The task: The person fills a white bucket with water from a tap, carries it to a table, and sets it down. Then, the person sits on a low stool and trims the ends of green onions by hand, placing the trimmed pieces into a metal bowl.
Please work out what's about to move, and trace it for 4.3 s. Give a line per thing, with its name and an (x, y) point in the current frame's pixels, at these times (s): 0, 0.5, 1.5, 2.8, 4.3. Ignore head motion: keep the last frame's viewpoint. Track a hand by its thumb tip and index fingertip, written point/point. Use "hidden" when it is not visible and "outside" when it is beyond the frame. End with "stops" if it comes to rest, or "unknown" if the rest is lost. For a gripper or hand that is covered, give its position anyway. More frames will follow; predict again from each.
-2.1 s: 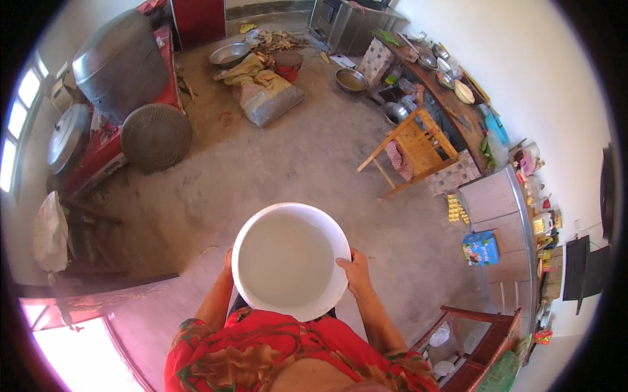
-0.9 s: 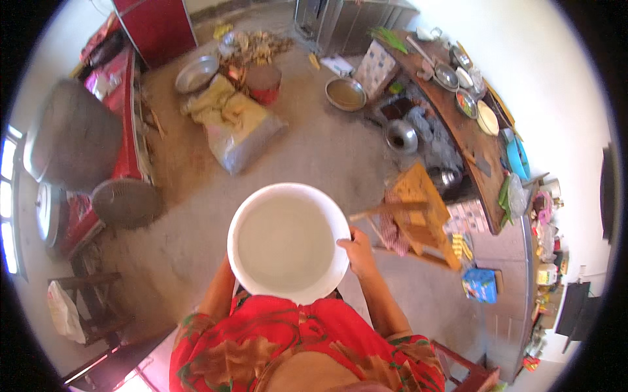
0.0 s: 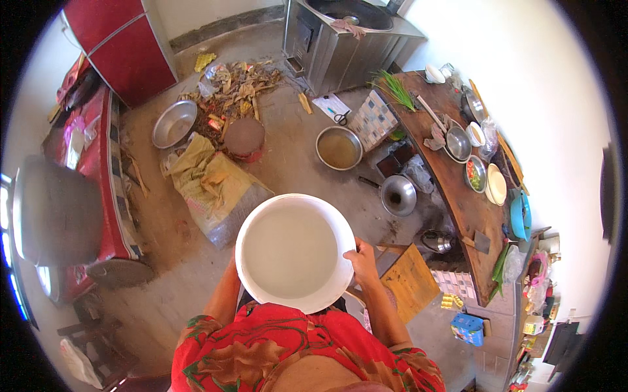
white and orange plastic bucket: (295, 253) (310, 179) (379, 67) (428, 72) (436, 77)
left hand: (258, 235)/(263, 235) (280, 174)/(283, 178) (340, 64)/(341, 72) (401, 57)/(402, 70) (410, 68)/(411, 79)
right hand: (346, 256)/(340, 241) (360, 171)/(352, 160) (420, 70)/(413, 66) (453, 93)/(449, 95) (464, 91)/(462, 94)

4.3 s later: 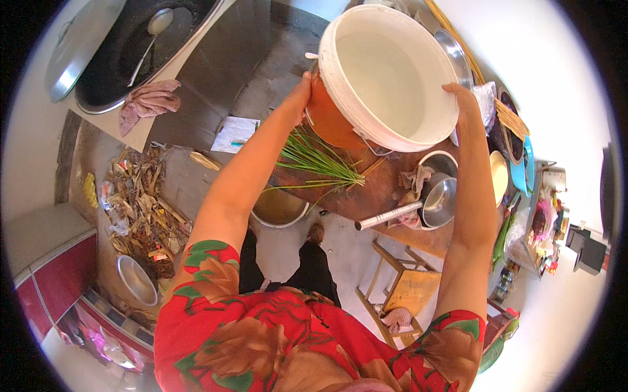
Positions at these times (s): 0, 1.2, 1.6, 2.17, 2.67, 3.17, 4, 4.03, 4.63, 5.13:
bunch of green onions: (319, 163) (307, 155) (308, 157) (270, 212) (219, 250) (222, 250) (233, 242) (230, 247) (187, 245) (182, 263)
left hand: (311, 71)/(324, 83) (343, 186)/(359, 160) (344, 179)/(344, 176) (292, 213)/(295, 206) (238, 241)/(236, 234) (237, 242)/(232, 235) (237, 247)/(232, 241) (235, 248)/(230, 242) (200, 244)/(195, 238) (189, 265)/(185, 260)
right hand: (445, 87)/(440, 84) (442, 85)/(439, 84) (443, 86)/(441, 85) (443, 86)/(441, 86) (446, 82)/(444, 86) (454, 83)/(464, 83) (390, 272)/(385, 265) (386, 273)/(380, 267) (333, 307)/(331, 303) (312, 313)/(311, 309)

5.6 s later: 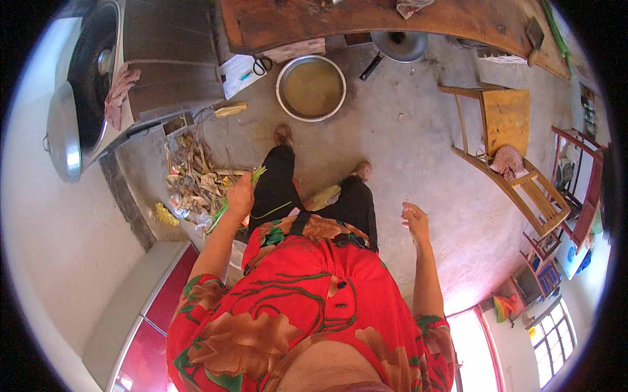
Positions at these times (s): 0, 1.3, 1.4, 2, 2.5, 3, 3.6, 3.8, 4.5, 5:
bunch of green onions: (243, 188) (230, 174) (231, 171) (241, 154) (237, 148) (234, 148) (235, 147) (233, 152) (238, 170) (242, 168)
left hand: (253, 183)/(249, 179) (240, 172)/(239, 166) (242, 167)/(241, 162) (246, 156)/(251, 148) (240, 152)/(242, 143) (237, 154)/(237, 147) (238, 155)/(236, 147) (236, 159)/(234, 151) (243, 170)/(245, 165) (249, 166)/(250, 162)
right hand: (407, 209)/(404, 205) (401, 214)/(400, 210) (395, 214)/(395, 210) (348, 203)/(356, 196) (357, 200)/(364, 192) (369, 201)/(372, 195) (372, 206)/(373, 199) (371, 208)/(372, 198) (360, 207)/(368, 195) (360, 201)/(368, 188)

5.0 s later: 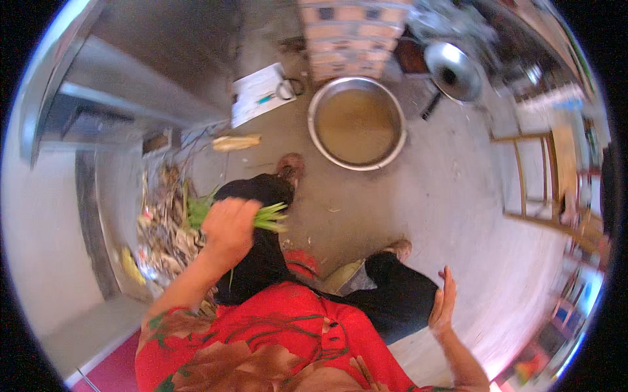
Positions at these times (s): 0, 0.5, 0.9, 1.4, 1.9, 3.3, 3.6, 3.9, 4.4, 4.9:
bunch of green onions: (240, 216) (342, 163) (367, 147) (385, 140) (377, 159) (369, 199) (364, 189) (368, 196) (322, 151) (355, 180)
small bunch of trimmed green onions: hidden hidden hidden hidden hidden hidden hidden hidden (451, 198) (437, 214)
left hand: (255, 215)/(260, 205) (392, 178)/(387, 173) (432, 160)/(425, 157) (452, 162)/(445, 157) (436, 172)/(436, 168) (403, 199)/(393, 200) (395, 185)/(390, 186) (399, 198)/(393, 197) (348, 134)/(347, 133) (381, 169)/(384, 167)
right hand: (441, 290)/(449, 270) (426, 272)/(434, 242) (389, 229)/(395, 211) (380, 217)/(386, 209) (360, 201)/(367, 195) (462, 191)/(448, 193) (472, 197)/(455, 197) (451, 194)/(435, 186) (492, 209)/(486, 211) (485, 201)/(477, 202)

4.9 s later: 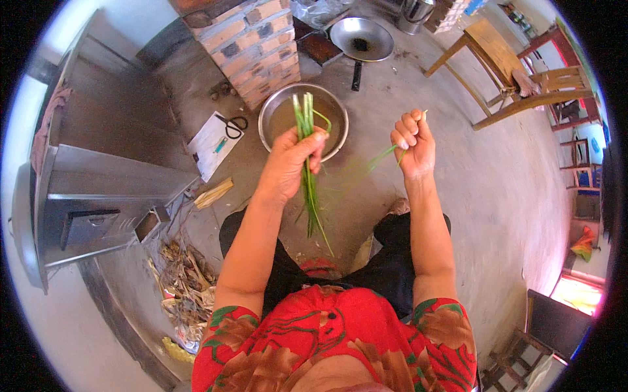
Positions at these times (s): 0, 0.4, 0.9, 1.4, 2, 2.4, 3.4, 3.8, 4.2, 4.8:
bunch of green onions: (307, 157) (320, 161) (320, 168) (322, 164) (280, 151) (232, 136) (321, 164) (322, 162) (309, 153) (326, 170)
small bunch of trimmed green onions: (394, 149) (361, 153) (366, 151) (366, 151) (395, 136) (398, 138) (371, 150) (372, 150) (378, 141) (364, 170)
left hand: (321, 137)/(324, 135) (337, 150)/(341, 145) (343, 150)/(340, 152) (343, 153)/(340, 155) (300, 142)/(296, 141) (250, 121)/(245, 117) (347, 157)/(343, 158) (347, 154)/(343, 155) (331, 142)/(330, 145) (351, 168)/(348, 167)
right hand: (427, 114)/(420, 118) (359, 137)/(348, 134) (363, 138)/(363, 136) (367, 134)/(362, 133) (424, 115)/(415, 115) (422, 114)/(409, 108) (389, 121)/(378, 122) (390, 122)/(380, 124) (399, 119)/(389, 122) (366, 137)/(358, 139)

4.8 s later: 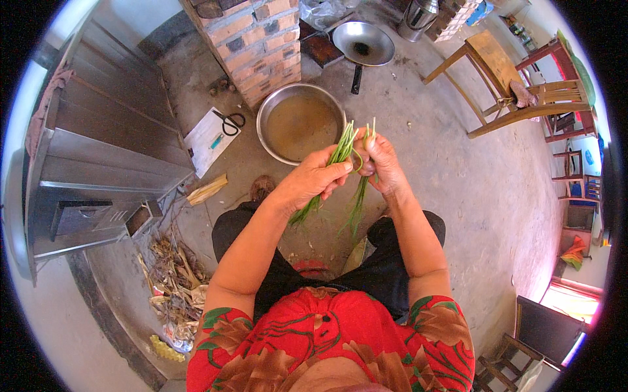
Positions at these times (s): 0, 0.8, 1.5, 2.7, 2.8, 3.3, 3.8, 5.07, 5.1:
bunch of green onions: (328, 170) (321, 164) (318, 165) (311, 158) (307, 156) (259, 143) (206, 143) (344, 163) (343, 163)
small bunch of trimmed green onions: (365, 171) (368, 162) (370, 160) (364, 164) (372, 160) (390, 149) (394, 148) (382, 143) (381, 142)
left hand: (353, 168)/(350, 167) (343, 151)/(340, 159) (340, 153)/(335, 160) (335, 152)/(330, 151) (329, 151)/(325, 148) (281, 133)/(278, 130) (220, 118)/(217, 117) (364, 166)/(354, 161) (363, 166)/(352, 161)
right hand: (369, 139)/(360, 140) (367, 145)/(365, 138) (371, 134)/(369, 137) (376, 131)/(368, 127) (385, 126)/(377, 123) (423, 118)/(412, 117) (431, 119)/(421, 120) (394, 125)/(383, 131) (393, 125)/(381, 132)

